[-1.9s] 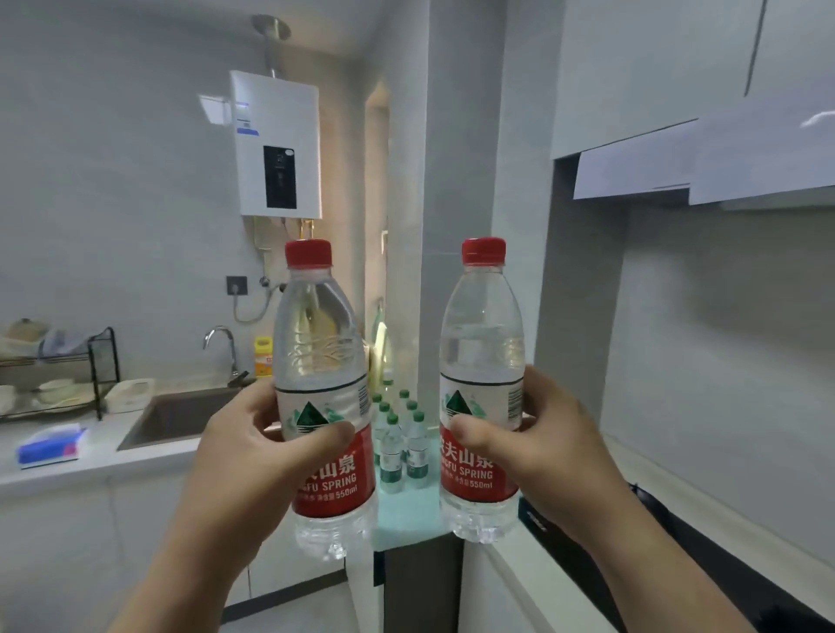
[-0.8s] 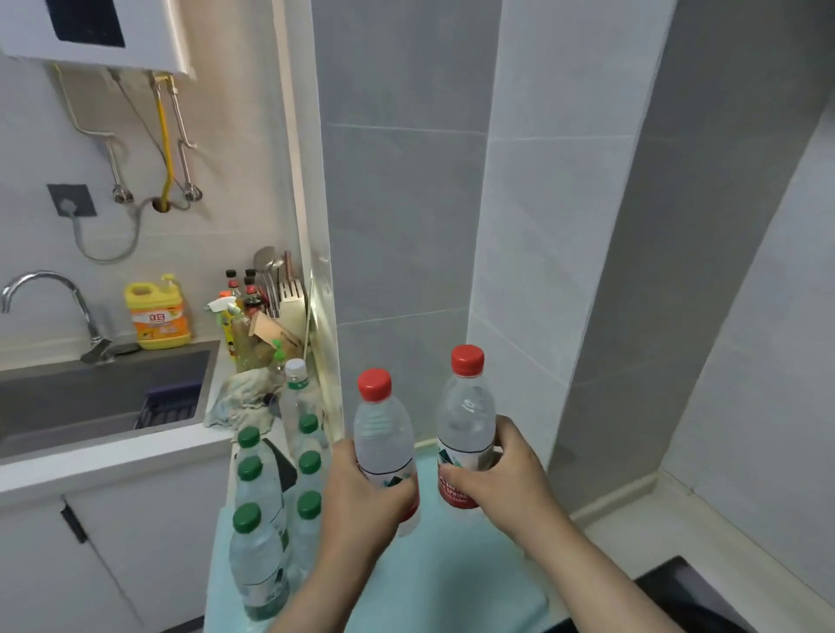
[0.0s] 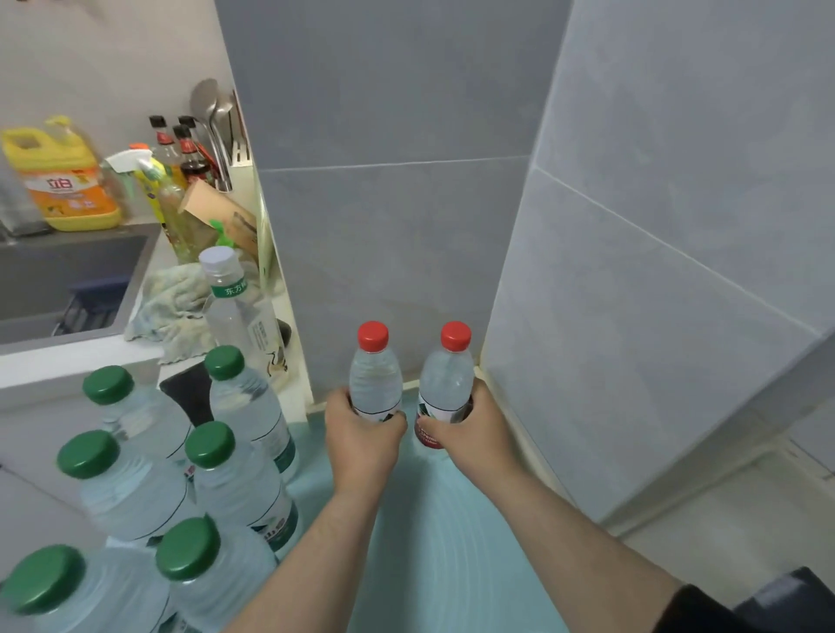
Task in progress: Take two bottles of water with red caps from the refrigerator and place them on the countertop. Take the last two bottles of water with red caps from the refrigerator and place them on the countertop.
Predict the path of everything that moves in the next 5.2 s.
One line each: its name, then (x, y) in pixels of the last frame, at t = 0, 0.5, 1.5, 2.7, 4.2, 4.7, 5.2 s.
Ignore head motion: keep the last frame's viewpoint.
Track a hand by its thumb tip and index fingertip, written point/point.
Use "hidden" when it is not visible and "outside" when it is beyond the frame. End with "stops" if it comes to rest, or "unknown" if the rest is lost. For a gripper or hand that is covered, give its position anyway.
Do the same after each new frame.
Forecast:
left hand: (401, 420)/(371, 397) (428, 399)/(362, 335) unknown
right hand: (423, 427)/(443, 400) (455, 410)/(484, 369) unknown

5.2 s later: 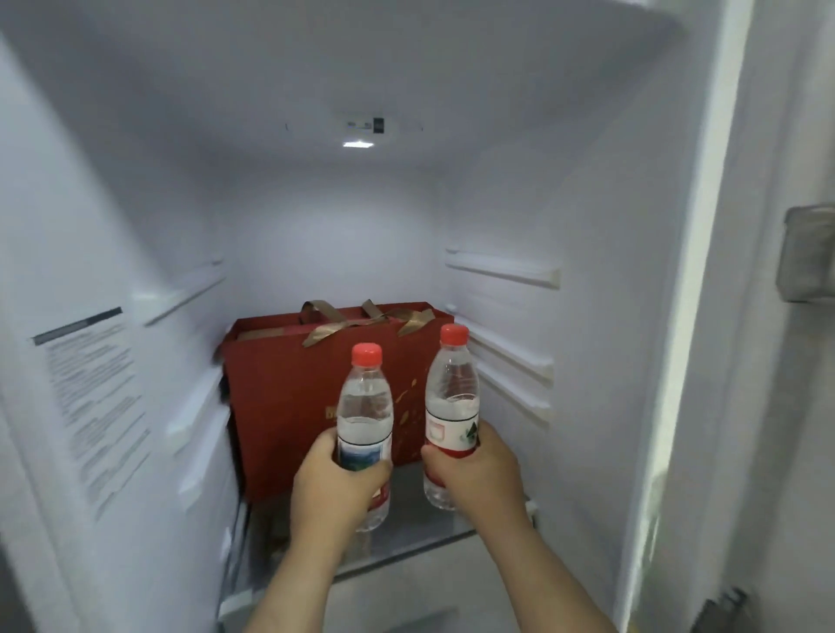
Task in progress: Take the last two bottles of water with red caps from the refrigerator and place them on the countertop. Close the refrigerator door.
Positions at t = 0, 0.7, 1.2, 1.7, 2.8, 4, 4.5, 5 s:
red-capped water bottle: (364, 437) (352, 580) hidden hidden hidden hidden hidden hidden
red-capped water bottle: (451, 418) (688, 587) hidden hidden hidden hidden hidden hidden
left hand: (388, 465)/(366, 439) outside/(356, 600) unknown
right hand: (420, 449)/(444, 427) outside/(642, 556) unknown

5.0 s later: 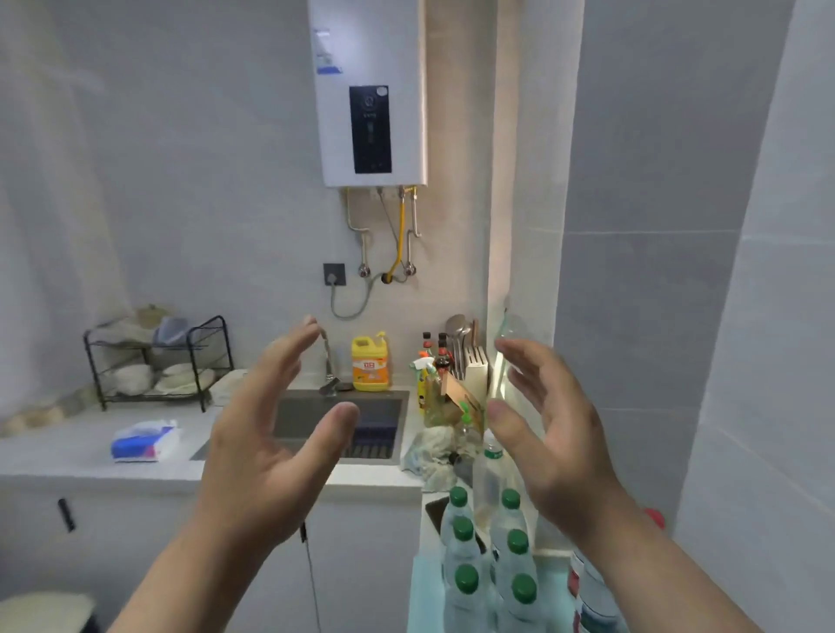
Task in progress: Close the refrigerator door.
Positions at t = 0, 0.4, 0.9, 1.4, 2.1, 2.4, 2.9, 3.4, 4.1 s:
left hand: (342, 408)/(316, 322) outside unknown
right hand: (488, 401)/(491, 342) (180, 441)/(175, 338) unknown

